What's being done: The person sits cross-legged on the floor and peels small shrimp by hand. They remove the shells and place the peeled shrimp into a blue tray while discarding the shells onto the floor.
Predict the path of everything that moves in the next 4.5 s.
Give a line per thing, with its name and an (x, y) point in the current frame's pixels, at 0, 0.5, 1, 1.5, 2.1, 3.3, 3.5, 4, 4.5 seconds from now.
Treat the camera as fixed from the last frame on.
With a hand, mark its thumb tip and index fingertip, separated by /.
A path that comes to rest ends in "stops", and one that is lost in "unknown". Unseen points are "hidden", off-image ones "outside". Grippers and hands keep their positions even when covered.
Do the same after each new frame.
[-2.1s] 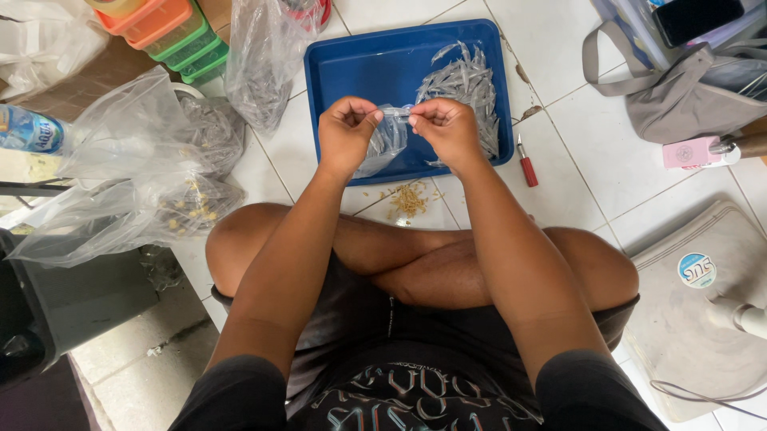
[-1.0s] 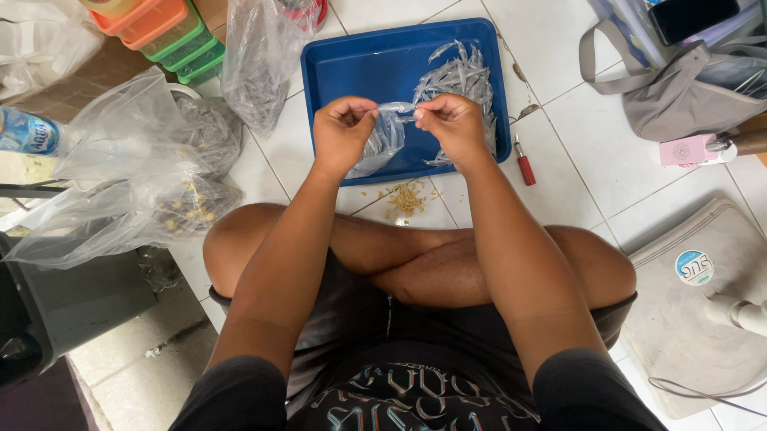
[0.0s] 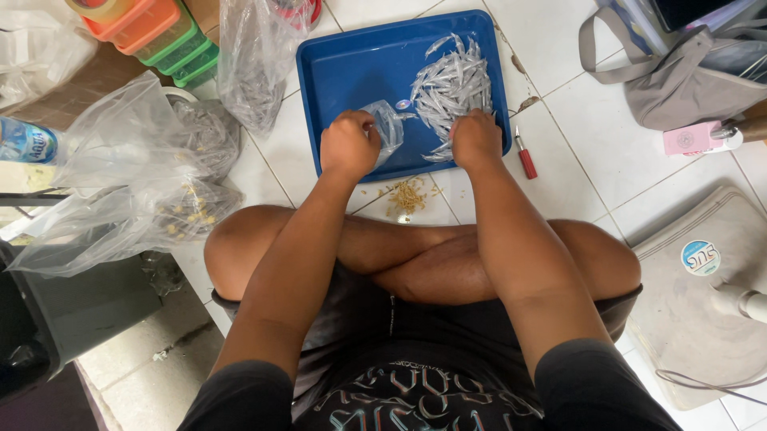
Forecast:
small silvery shrimp: hidden hidden hidden hidden hidden hidden hidden (400, 121) (385, 111)
left hand: (371, 129)/(371, 125) (377, 128)/(379, 123) (383, 130)/(383, 121) (391, 120)/(393, 111) (392, 120)/(391, 108) (361, 146)/(365, 145) (366, 134)/(365, 128) (400, 137)/(396, 115) (382, 116)/(381, 106)
right hand: (461, 138)/(453, 143) (452, 142)/(445, 146) (441, 131)/(437, 133) (405, 124)/(402, 115) (408, 117)/(409, 110) (424, 158)/(422, 153) (425, 158)/(423, 155) (410, 112)/(413, 107) (406, 114)/(406, 108)

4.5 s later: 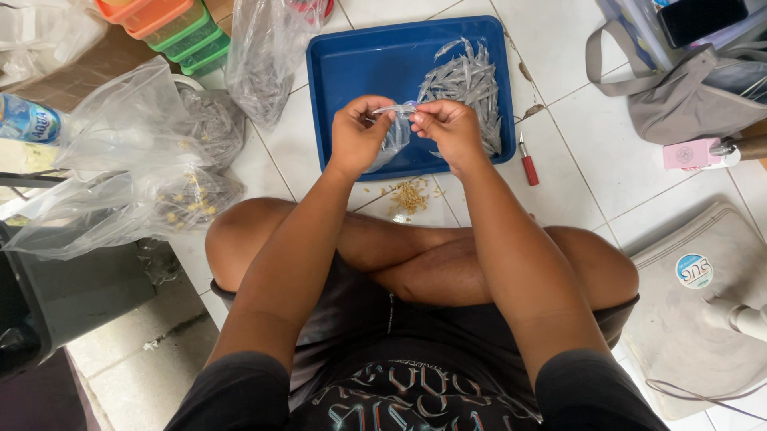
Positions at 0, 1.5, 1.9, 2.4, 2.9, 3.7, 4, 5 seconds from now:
small silvery shrimp: hidden hidden (428, 141) (405, 129) (391, 114) (410, 106) (408, 105) hidden
left hand: (392, 114)/(392, 104) (370, 139)/(373, 139) (382, 128)/(383, 125) (409, 138)/(405, 119) (394, 115)/(387, 112) (393, 115)/(391, 108) (389, 114)/(388, 108) (367, 132)/(365, 129)
right hand: (415, 113)/(416, 108) (436, 154)/(435, 149) (430, 134)/(428, 131) (409, 117)/(412, 106) (406, 118)/(407, 108) (431, 102)/(432, 98) (432, 101)/(432, 97) (488, 141)/(481, 143)

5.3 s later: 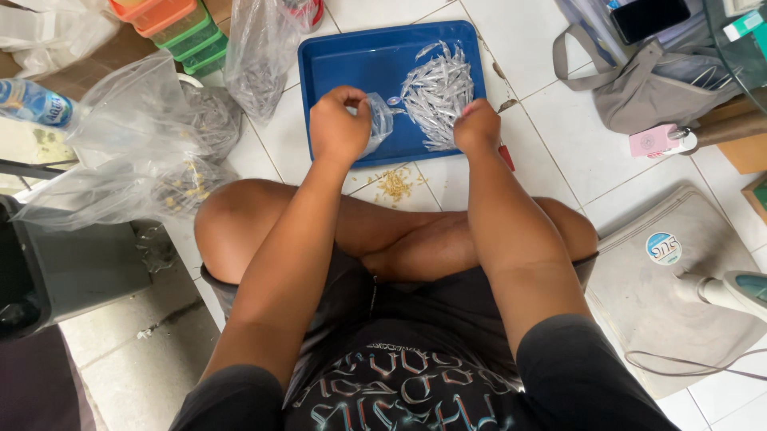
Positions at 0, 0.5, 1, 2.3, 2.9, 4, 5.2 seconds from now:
left hand: (362, 101)/(364, 100) (414, 105)/(417, 74) (409, 92)/(409, 82) (411, 85)/(410, 69) (355, 122)/(352, 126) (424, 97)/(427, 87) (371, 96)/(374, 95)
right hand: (463, 118)/(464, 114) (435, 76)/(439, 79) (431, 84)/(430, 79) (446, 79)/(449, 75) (463, 131)/(457, 128) (425, 97)/(427, 99) (483, 77)/(483, 86)

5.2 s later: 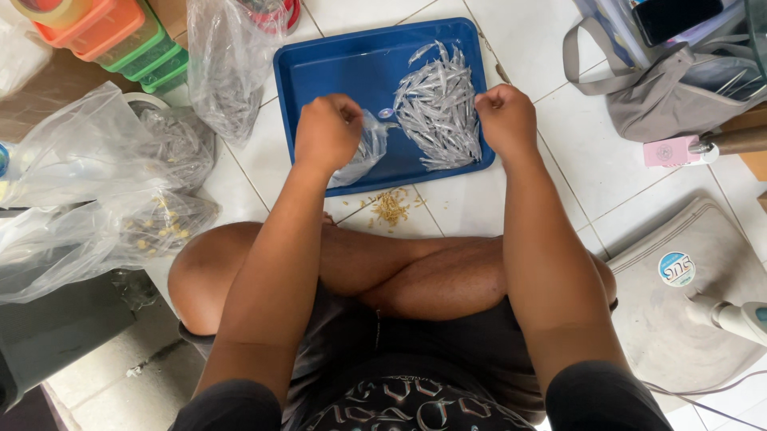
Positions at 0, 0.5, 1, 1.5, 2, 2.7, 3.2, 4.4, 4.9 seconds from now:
small silvery shrimp: hidden hidden (413, 109) (406, 120) (417, 98) (386, 103) hidden hidden hidden
small silvery shrimp: hidden hidden hidden hidden hidden hidden hidden (398, 115) (411, 105)
left hand: (357, 119)/(361, 118) (342, 144)/(338, 150) (399, 119)/(393, 107) (403, 119)/(409, 112) (388, 109)/(390, 103) (370, 101)/(373, 101) (340, 145)/(336, 148) (400, 123)/(400, 110) (393, 112)/(391, 102)
right hand: (479, 95)/(478, 104) (465, 131)/(462, 123) (431, 114)/(427, 103) (410, 116)/(407, 110) (444, 95)/(444, 90) (437, 100)/(439, 94) (432, 149)/(430, 141) (421, 105)/(421, 109) (435, 99)/(432, 103)

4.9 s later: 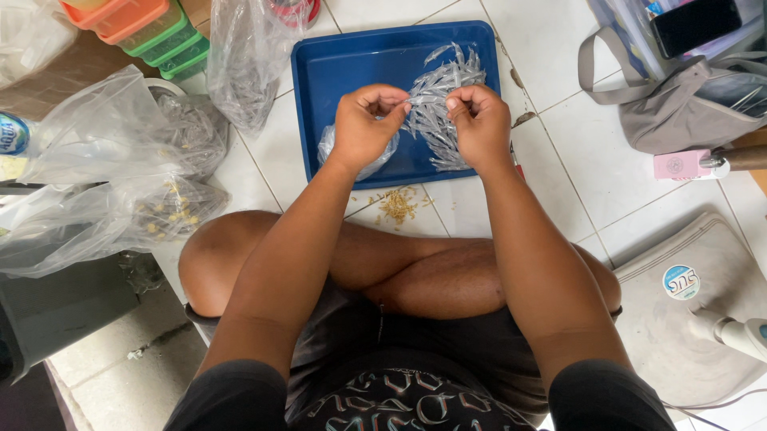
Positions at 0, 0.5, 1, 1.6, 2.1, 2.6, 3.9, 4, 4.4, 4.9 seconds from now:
small silvery shrimp: hidden hidden hidden (416, 120) (427, 102) (424, 95) hidden hidden hidden hidden
small silvery shrimp: hidden hidden hidden hidden hidden hidden hidden (425, 127) (420, 117) (426, 97)
left hand: (409, 107)/(408, 97) (380, 119)/(383, 116) (354, 143)/(348, 148) (418, 122)/(420, 113) (410, 111)/(412, 100) (403, 102)/(400, 92) (406, 132)/(408, 118) (412, 127)/(413, 112) (422, 118)/(424, 112) (409, 103)/(406, 99)
right hand: (452, 96)/(449, 100) (491, 107)/(485, 104) (469, 133)/(466, 130) (422, 121)/(423, 113) (439, 101)/(445, 94) (447, 97)/(453, 90) (442, 137)/(439, 133) (437, 130)/(431, 125) (426, 114)/(423, 103) (444, 103)/(446, 96)

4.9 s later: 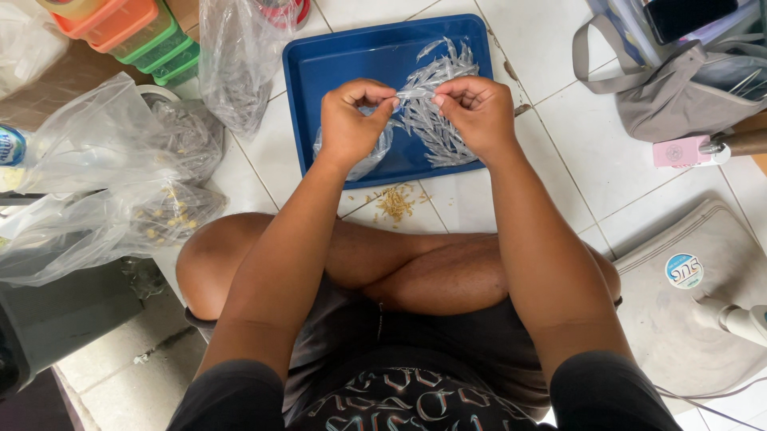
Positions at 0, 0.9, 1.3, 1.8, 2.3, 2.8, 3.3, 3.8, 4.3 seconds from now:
small silvery shrimp: hidden hidden hidden (415, 101) (423, 115) (413, 92) (397, 97) hidden hidden
left hand: (398, 100)/(395, 95) (347, 135)/(343, 141) (368, 122)/(361, 127) (392, 108)/(393, 104) (409, 112)/(411, 115) (391, 94)/(393, 101) (382, 96)/(381, 103) (347, 141)/(344, 147) (388, 132)/(389, 122)
right hand: (433, 98)/(435, 91) (441, 145)/(443, 144) (455, 127)/(453, 130) (433, 101)/(434, 94) (409, 116)/(412, 107) (436, 99)/(437, 93) (442, 100)/(442, 94) (439, 148)/(435, 144) (436, 137)/(434, 138)

